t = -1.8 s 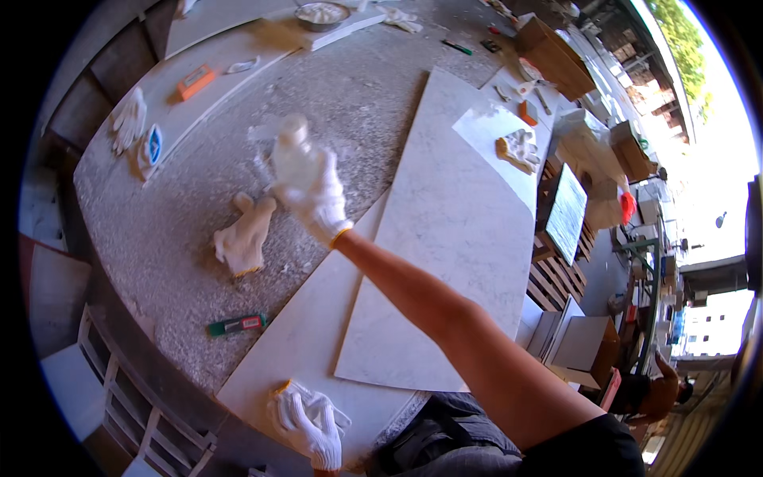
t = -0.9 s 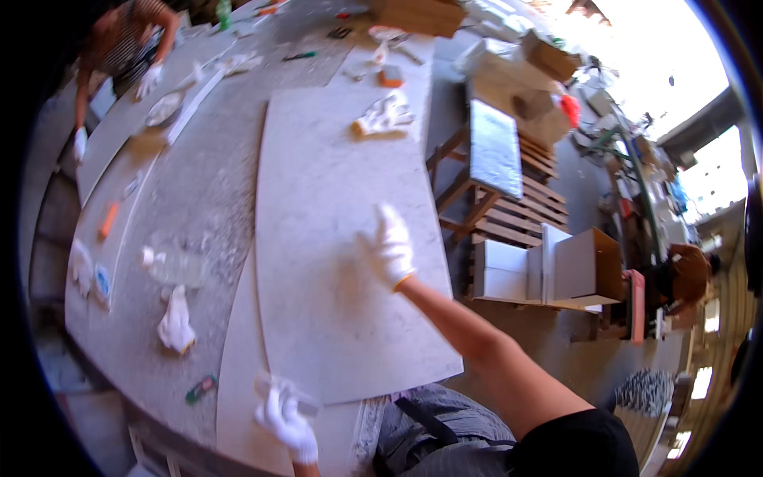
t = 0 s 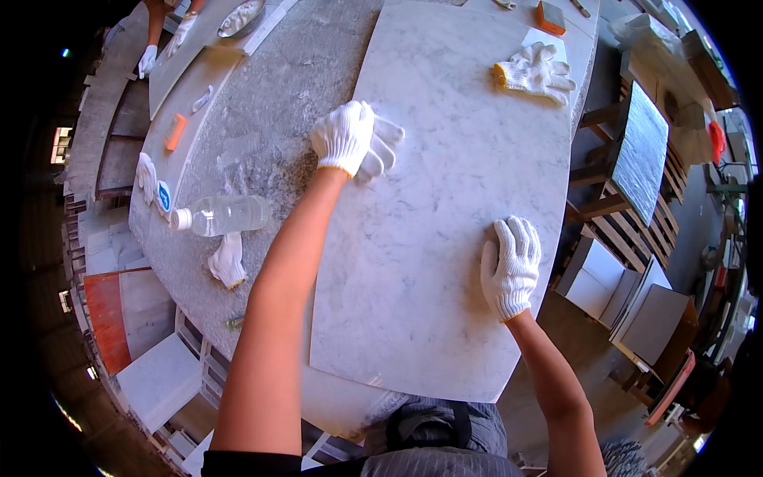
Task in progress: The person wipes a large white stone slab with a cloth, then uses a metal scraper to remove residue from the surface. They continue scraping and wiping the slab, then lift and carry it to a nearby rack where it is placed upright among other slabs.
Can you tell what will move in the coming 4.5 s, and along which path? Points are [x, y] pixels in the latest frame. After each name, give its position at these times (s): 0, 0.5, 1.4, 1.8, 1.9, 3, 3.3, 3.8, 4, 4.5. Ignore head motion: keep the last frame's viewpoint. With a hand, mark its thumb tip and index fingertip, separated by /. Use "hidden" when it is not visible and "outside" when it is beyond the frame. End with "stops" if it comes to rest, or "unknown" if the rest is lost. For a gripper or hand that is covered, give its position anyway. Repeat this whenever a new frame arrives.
white knit glove rag: [371, 145] [350, 241] [358, 184] [360, 161] [344, 251] [324, 304] [364, 163] [372, 177] [353, 269] [312, 383]
left hand: [367, 109]/[357, 124] [342, 206]/[333, 215] [355, 147]/[345, 155] [355, 131]/[344, 142] [337, 221]/[330, 229] [323, 274]/[317, 282] [360, 132]/[354, 136] [365, 151]/[359, 159] [354, 241]/[345, 249] [300, 370]/[300, 383]
right hand: [493, 245]/[500, 226] [494, 244]/[500, 226] [495, 242]/[499, 226] [496, 239]/[498, 222] [497, 235]/[499, 219] [494, 234]/[496, 220] [495, 244]/[496, 226] [498, 237]/[498, 222] [498, 233]/[497, 219] [519, 226]/[520, 210]

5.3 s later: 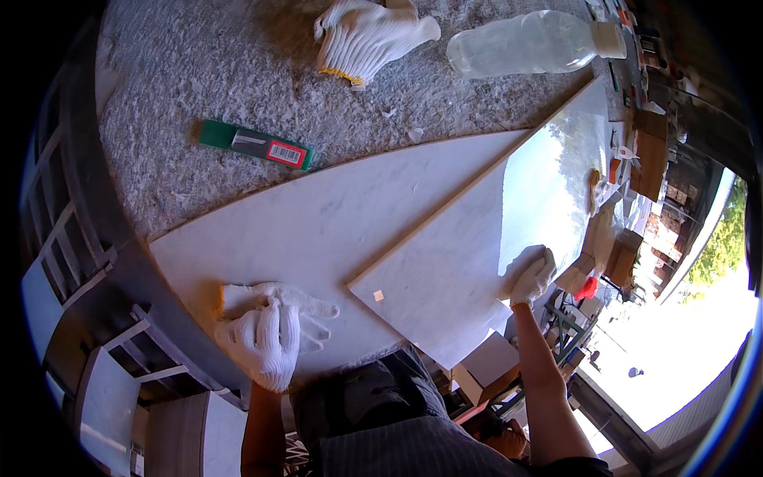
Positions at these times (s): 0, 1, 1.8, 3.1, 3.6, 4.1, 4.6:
white knit glove rag: [279, 311] [489, 226] [433, 291] [400, 330] [433, 359] [352, 206] [375, 192]
left hand: [282, 305]/[279, 302] [489, 214]/[492, 208] [424, 269]/[418, 276] [400, 302]/[394, 310] [441, 352]/[435, 351] [344, 200]/[333, 177] [419, 329]/[433, 319]
right hand: [543, 259]/[546, 250] [526, 260]/[535, 250] [519, 255]/[532, 248] [529, 249]/[536, 244] [459, 348]/[466, 339] [415, 370]/[411, 364] [422, 374]/[420, 368]

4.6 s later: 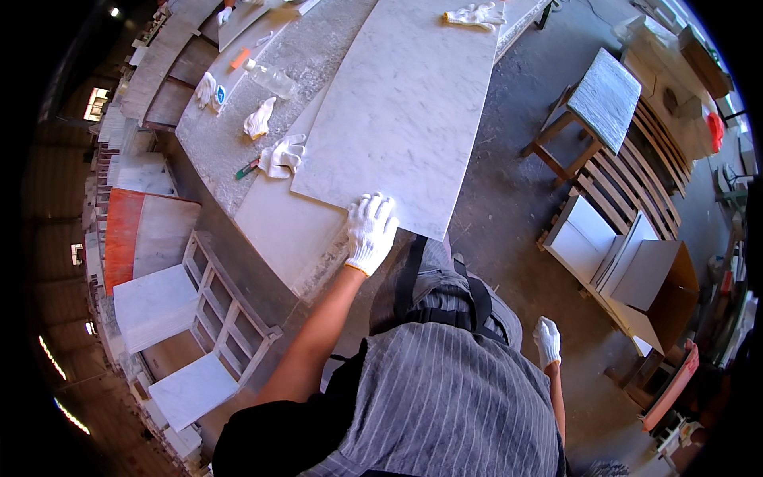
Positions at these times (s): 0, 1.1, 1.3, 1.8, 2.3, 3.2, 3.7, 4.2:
white knit glove with yellow cuff: [475, 16] [475, 16] [475, 16] [475, 16] [473, 19] outside [474, 3] [474, 3]
left hand: [393, 220]/[389, 202] [394, 238]/[399, 240] [371, 241]/[380, 245] [425, 171]/[405, 168] [484, 57]/[473, 41] outside outside outside
right hand: [540, 322]/[538, 317] [480, 180]/[475, 184] [490, 159]/[486, 160] [543, 117]/[537, 117] [532, 93]/[527, 93] outside outside outside

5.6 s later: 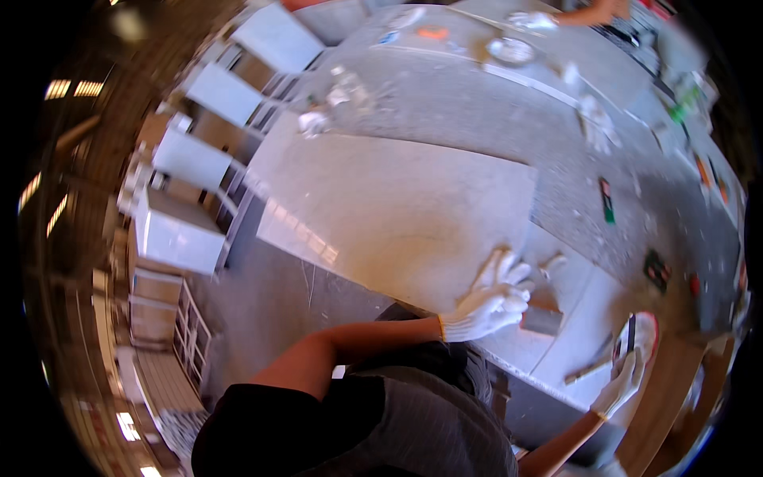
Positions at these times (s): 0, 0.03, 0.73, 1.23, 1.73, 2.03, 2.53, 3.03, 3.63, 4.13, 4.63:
thin metal scraper blade: [631, 335] [629, 323] [363, 204] [301, 208] [291, 208] [291, 208] [304, 201] [288, 211] stops
small white squeeze bottle: [517, 305] [513, 302] [299, 274] [280, 275] [284, 267] [284, 264] [283, 259] [269, 260] [268, 264] stops
left hand: [519, 294]/[519, 258] [515, 293]/[515, 255] [325, 283]/[325, 271] [303, 285]/[303, 278] [310, 279]/[305, 270] [310, 276]/[304, 268] [310, 268]/[304, 260] [295, 268]/[290, 259] [293, 272]/[289, 266] stops
right hand: [635, 351]/[636, 343] [635, 342]/[636, 334] [380, 207]/[382, 204] [313, 204]/[315, 205] [302, 205]/[304, 203] [302, 205]/[303, 199] [308, 212]/[309, 215] [298, 213]/[294, 202] [296, 218]/[292, 211] stops

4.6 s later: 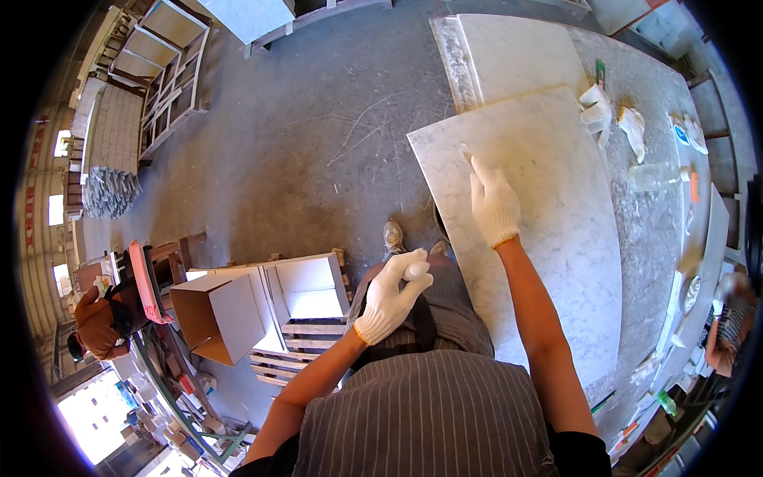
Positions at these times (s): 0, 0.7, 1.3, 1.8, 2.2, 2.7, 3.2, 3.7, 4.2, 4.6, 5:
thin metal scraper blade: [470, 161] [465, 155] [504, 173] stops
small white squeeze bottle: [416, 270] [432, 255] [435, 187] [439, 160] [445, 157] [446, 156] [446, 156] [447, 155] [448, 156] [450, 156] [443, 160]
left hand: [427, 282]/[421, 256] [436, 266]/[432, 242] [425, 195]/[418, 173] [421, 169]/[427, 150] [424, 166]/[429, 148] [425, 163]/[428, 147] [426, 162]/[428, 145] [426, 161]/[430, 144] [427, 161]/[431, 145] [429, 163]/[434, 148] [430, 166]/[428, 143]
right hand: [473, 178]/[475, 159] [469, 171]/[469, 155] [502, 192]/[508, 174] stops

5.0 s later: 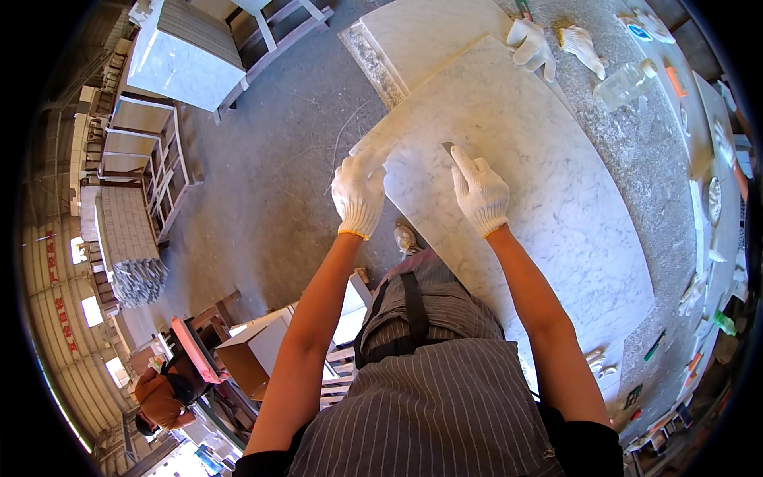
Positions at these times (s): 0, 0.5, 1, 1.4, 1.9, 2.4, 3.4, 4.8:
thin metal scraper blade: [449, 150] [449, 151] [465, 143] [484, 146] [498, 198] [436, 255] [347, 229] [375, 214]
small white squeeze bottle: [373, 165] [369, 168] [369, 148] [397, 61] [460, 10] [451, 7] stops
left hand: [380, 171]/[371, 150] [376, 173]/[366, 155] [384, 151]/[369, 139] [416, 67]/[401, 55] [470, 29]/[462, 21] [461, 18]/[454, 2] [418, 154]/[448, 159] [341, 144]/[350, 155]
right hand: [457, 170]/[455, 150] [455, 170]/[456, 150] [470, 166]/[472, 142] [483, 173]/[491, 148] [483, 209]/[506, 205] [421, 263]/[429, 260] [332, 232]/[341, 233] [347, 216]/[366, 223]

